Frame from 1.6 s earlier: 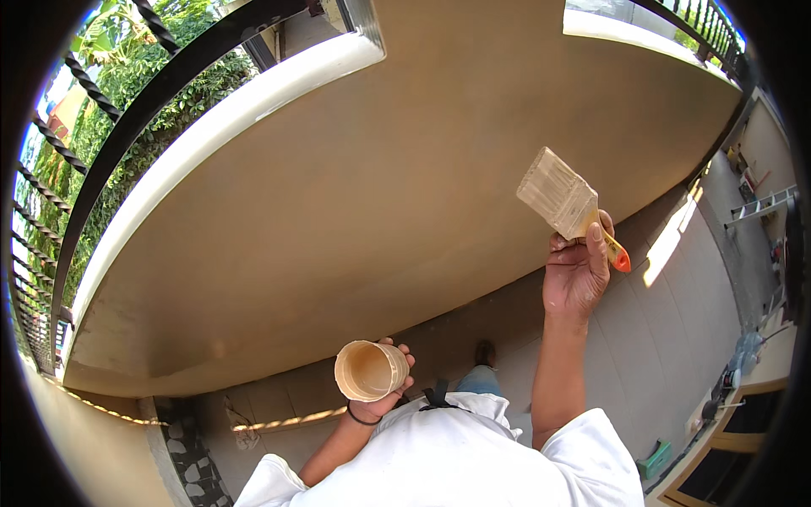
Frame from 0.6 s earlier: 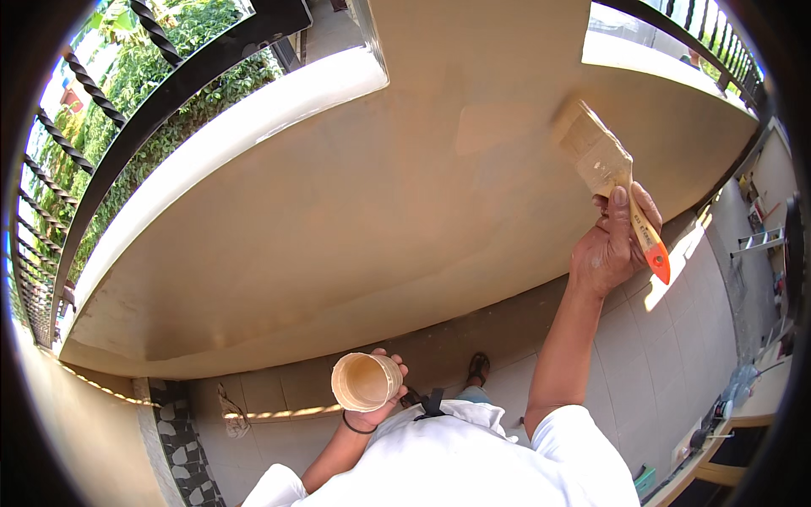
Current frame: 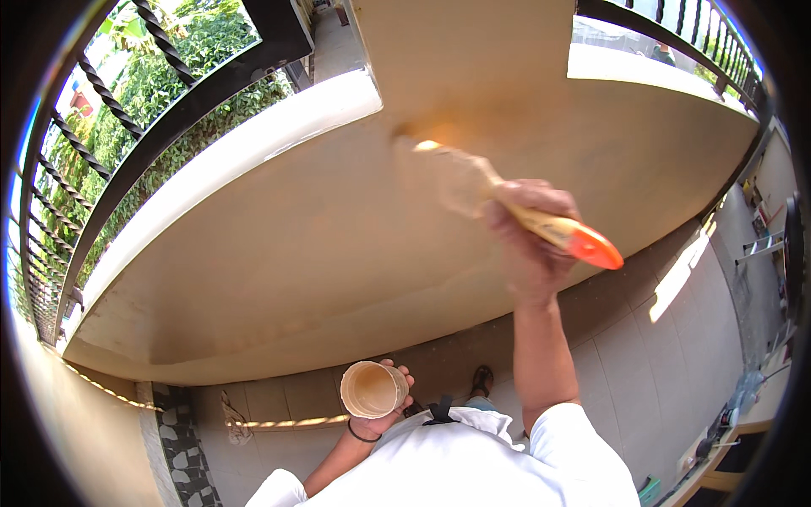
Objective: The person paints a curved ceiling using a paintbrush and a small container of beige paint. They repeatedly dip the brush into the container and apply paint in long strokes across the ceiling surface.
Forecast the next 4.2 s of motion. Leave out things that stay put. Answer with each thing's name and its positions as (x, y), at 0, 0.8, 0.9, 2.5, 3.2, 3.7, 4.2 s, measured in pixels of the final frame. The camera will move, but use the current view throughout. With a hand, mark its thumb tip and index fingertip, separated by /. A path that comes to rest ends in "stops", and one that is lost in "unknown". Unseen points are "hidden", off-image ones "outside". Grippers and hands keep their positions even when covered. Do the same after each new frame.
wooden paintbrush with orange handle tip: (488, 193) (495, 188) (455, 183) (556, 147) (607, 153) (536, 197) (429, 271)
small plastic cup of beige paint: (373, 389) (381, 383) (381, 383) (386, 380) (380, 393) (378, 388) (381, 381)
left hand: (351, 379)/(386, 363) (360, 372)/(394, 357) (362, 368)/(395, 356) (370, 369)/(403, 352) (362, 379)/(393, 363) (362, 373)/(393, 361) (370, 363)/(400, 354)
right hand: (497, 212)/(515, 200) (489, 210)/(519, 195) (457, 200)/(482, 182) (543, 174)/(561, 161) (585, 165)/(602, 163) (533, 216)/(545, 210) (450, 277)/(449, 269)

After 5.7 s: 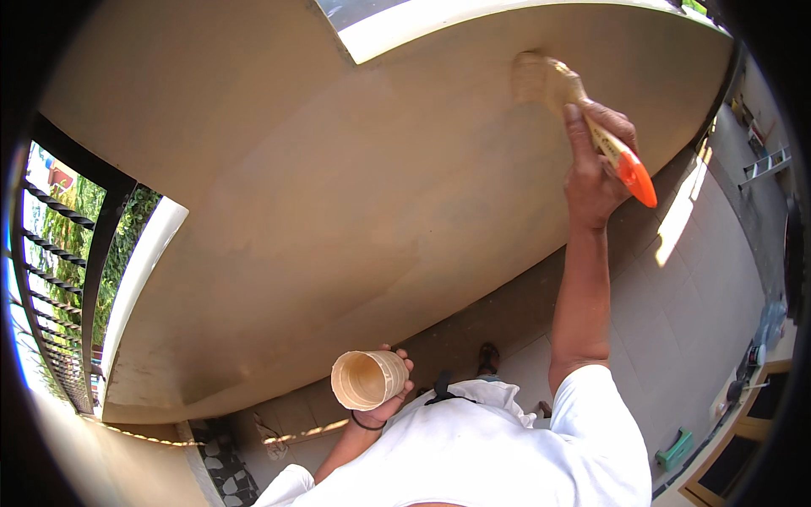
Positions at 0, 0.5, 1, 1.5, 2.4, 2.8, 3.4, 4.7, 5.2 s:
wooden paintbrush with orange handle tip: (577, 104) (425, 183) (478, 115) (443, 136) (632, 79) (557, 25) outside (516, 14) outside
small plastic cup of beige paint: (366, 379) (385, 369) (395, 357) (396, 354) (411, 345) (388, 362) stops
left hand: (354, 362)/(384, 348) (368, 349)/(397, 335) (373, 346)/(404, 327) (377, 342)/(405, 323) (377, 336)/(404, 319) (370, 338)/(393, 330) (371, 336)/(394, 327) (371, 340)/(396, 328) (367, 347)/(393, 328)
right hand: (564, 118)/(575, 115) (440, 203)/(440, 193) (486, 135)/(478, 125) (452, 155)/(437, 151) (653, 83)/(653, 57) (572, 16)/outside outside outside outside

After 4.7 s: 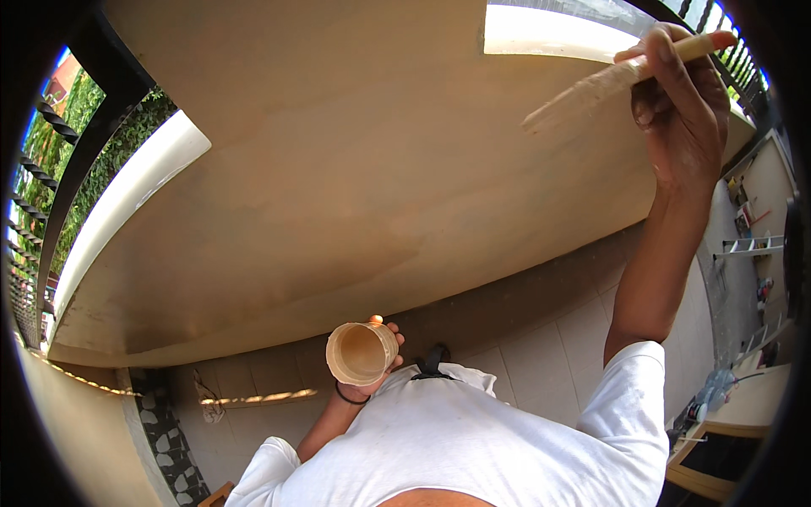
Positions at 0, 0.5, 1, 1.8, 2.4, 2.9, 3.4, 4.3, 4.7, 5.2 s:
wooden paintbrush with orange handle tip: (630, 72) (611, 36) (697, 99) (646, 151) (641, 135) (261, 292) (264, 289) (479, 179) (226, 283) (341, 281)
small plastic cup of beige paint: (360, 352) (357, 352) (357, 353) (353, 357) (359, 354) (327, 369) (292, 386) (287, 392) stops
left hand: (345, 327)/(374, 319) (341, 334)/(371, 319) (340, 334)/(370, 321) (337, 329)/(370, 322) (343, 328)/(374, 319) (323, 350)/(345, 337) (275, 370)/(303, 359) (269, 377)/(296, 364) stops
right hand: (660, 39)/(641, 26) outside/(640, 23) (734, 128)/(728, 115) (650, 159)/(668, 169) (642, 143)/(660, 150) (293, 302)/(277, 306) (288, 286)/(269, 297) (451, 184)/(481, 190) (244, 296)/(233, 299) (353, 281)/(353, 286)

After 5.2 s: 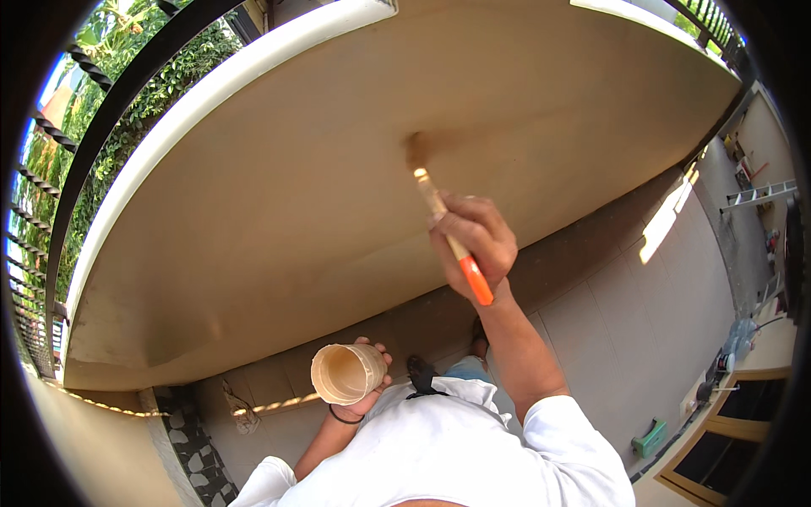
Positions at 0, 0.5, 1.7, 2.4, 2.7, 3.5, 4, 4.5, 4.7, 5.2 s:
wooden paintbrush with orange handle tip: (437, 207) (571, 146) (546, 145) (560, 145) (435, 197) (529, 167) (413, 224) (452, 274) (421, 308) (354, 347)
small plastic cup of beige paint: (346, 374) (344, 374) (348, 368) (349, 378) (351, 374) (353, 378) (358, 372) (381, 356) (383, 345) (383, 343)
left hand: (331, 353)/(361, 341) (331, 347)/(363, 341) (340, 333)/(373, 333) (334, 349)/(363, 345) (338, 346)/(366, 341) (337, 350)/(365, 344) (337, 359)/(370, 342) (345, 351)/(374, 333) (349, 339)/(369, 325) (344, 328)/(364, 318)
right hand: (447, 208)/(455, 206) (559, 153)/(570, 156) (529, 161)/(541, 158) (547, 152)/(555, 155) (437, 207)/(449, 204) (535, 171)/(544, 174) (419, 234)/(439, 229) (486, 270)/(483, 257) (444, 306)/(458, 281) (359, 348)/(357, 335)

